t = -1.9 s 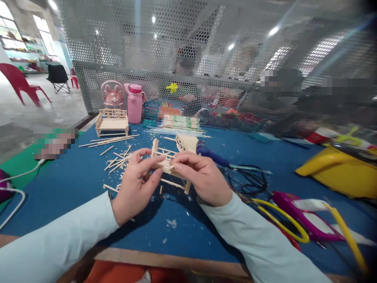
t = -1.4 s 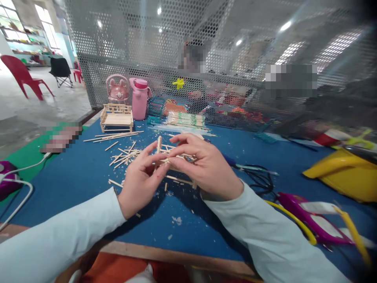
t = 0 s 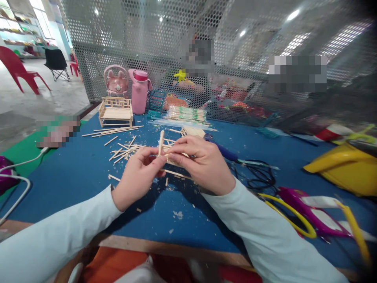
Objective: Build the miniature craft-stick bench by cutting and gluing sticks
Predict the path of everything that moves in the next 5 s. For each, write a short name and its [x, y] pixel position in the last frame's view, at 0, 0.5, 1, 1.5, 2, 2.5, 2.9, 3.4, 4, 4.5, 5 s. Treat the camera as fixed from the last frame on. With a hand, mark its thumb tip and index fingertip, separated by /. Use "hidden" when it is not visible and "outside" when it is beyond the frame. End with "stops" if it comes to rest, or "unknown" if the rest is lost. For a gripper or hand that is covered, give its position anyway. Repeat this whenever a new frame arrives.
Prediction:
craft-stick bench with tall corner post: [176, 157] [176, 157] [179, 158] [177, 156] [177, 152] stops
blue hot glue gun: [227, 153] [227, 153] [227, 153] [227, 153] [227, 153] [227, 153] [221, 142] [245, 127] [227, 144] [222, 146] [226, 147]
right hand: [169, 153]/[164, 153] [169, 153]/[164, 153] [188, 151]/[185, 153] [175, 154]/[171, 156] [186, 186]/[184, 191] [226, 152]/[221, 139] [218, 150]/[216, 140] [237, 131]/[229, 137] [227, 161]/[222, 175] [222, 162]/[214, 172] [227, 162]/[219, 169]

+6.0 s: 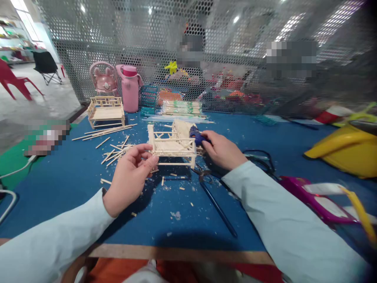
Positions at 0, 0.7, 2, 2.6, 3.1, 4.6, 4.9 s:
craft-stick bench with tall corner post: [172, 147] [172, 147] [164, 147] [164, 146] [164, 146] [166, 150] [166, 150]
blue hot glue gun: [200, 138] [208, 142] stops
left hand: [160, 155]/[153, 149] [160, 157]/[156, 149] [161, 158]/[157, 152] [161, 158]/[158, 153] [161, 158]/[158, 153] [165, 164]/[164, 155] [165, 164]/[165, 156]
right hand: [203, 141]/[200, 136] [185, 186]/[184, 191] [166, 152]/[163, 156] [166, 149]/[162, 154] [171, 146]/[158, 146] [172, 155]/[166, 154] [171, 156]/[166, 155]

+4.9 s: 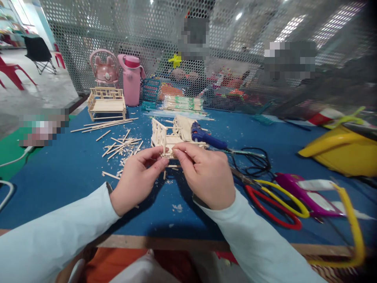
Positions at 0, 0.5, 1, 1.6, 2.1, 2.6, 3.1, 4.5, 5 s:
craft-stick bench with tall corner post: [171, 144] [171, 143] [171, 143] [173, 142] [175, 142] [174, 143] [173, 142] [174, 144] [169, 136]
left hand: [169, 158]/[169, 150] [167, 154]/[167, 154] [167, 155]/[166, 155] [170, 156]/[167, 153] [168, 157]/[164, 152] [170, 156]/[167, 154] [168, 156]/[166, 155] [165, 153]/[163, 150] [155, 151]/[150, 144]
right hand: [176, 150]/[170, 149] [173, 152]/[166, 150] [172, 152]/[166, 152] [175, 152]/[166, 151] [179, 152]/[168, 146] [175, 151]/[166, 149] [172, 152]/[164, 151] [194, 141]/[187, 133] [191, 145]/[185, 136]

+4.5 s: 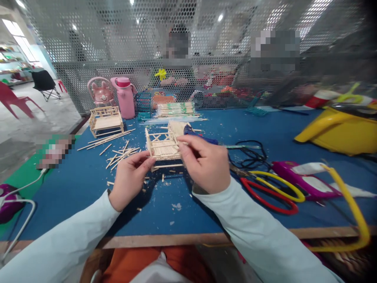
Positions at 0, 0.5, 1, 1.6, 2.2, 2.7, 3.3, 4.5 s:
craft-stick bench with tall corner post: [165, 149] [163, 143] [161, 145] [164, 144] [164, 144] [163, 144] [161, 143] [159, 143]
left hand: [157, 158]/[157, 156] [152, 158]/[148, 152] [143, 130]/[150, 130] [152, 152]/[171, 129] [155, 151]/[169, 131] [140, 141]/[151, 122] [158, 160]/[151, 148] [151, 157]/[148, 159]
right hand: [180, 145]/[175, 139] [182, 148]/[177, 141] [165, 150]/[156, 137] [178, 155]/[168, 136] [176, 154]/[167, 136] [178, 155]/[167, 137] [158, 158]/[152, 160] [157, 152]/[154, 154]

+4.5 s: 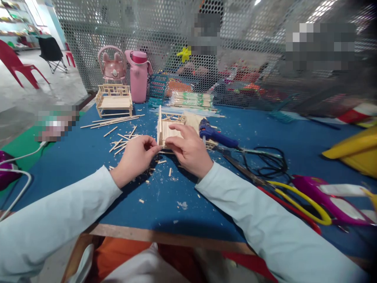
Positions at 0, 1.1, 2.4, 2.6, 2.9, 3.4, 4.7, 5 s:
left hand: [160, 147]/[157, 149] [157, 143]/[157, 144] [155, 151]/[151, 150] [156, 150]/[152, 146] [158, 151]/[155, 149] [159, 147]/[151, 149] [148, 159]/[147, 161] [156, 161]/[155, 163]
right hand: [168, 143]/[164, 144] [167, 144]/[162, 144] [168, 145]/[164, 143] [169, 145]/[164, 143] [171, 146]/[164, 144] [173, 146]/[165, 144] [194, 166]/[187, 165] [186, 168]/[184, 169]

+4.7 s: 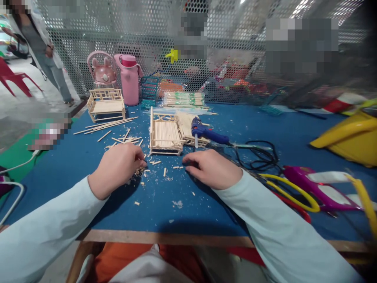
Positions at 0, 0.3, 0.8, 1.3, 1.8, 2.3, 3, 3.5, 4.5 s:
short wooden stick piece: [176, 167] [176, 167] [174, 167] [161, 170] [148, 174] hidden hidden hidden hidden
left hand: [142, 161]/[141, 163] [150, 162]/[150, 164] [141, 155]/[138, 157] [141, 145]/[140, 149] [135, 143]/[132, 146] [138, 151]/[141, 153] [124, 147]/[129, 148] [124, 146]/[125, 145] [115, 133]/[115, 134]
right hand: [188, 165]/[181, 164] [181, 167]/[179, 168] [178, 166]/[177, 169] [147, 168]/[148, 171] [149, 173]/[149, 174] [150, 172]/[149, 174] [155, 174]/[154, 179] stops

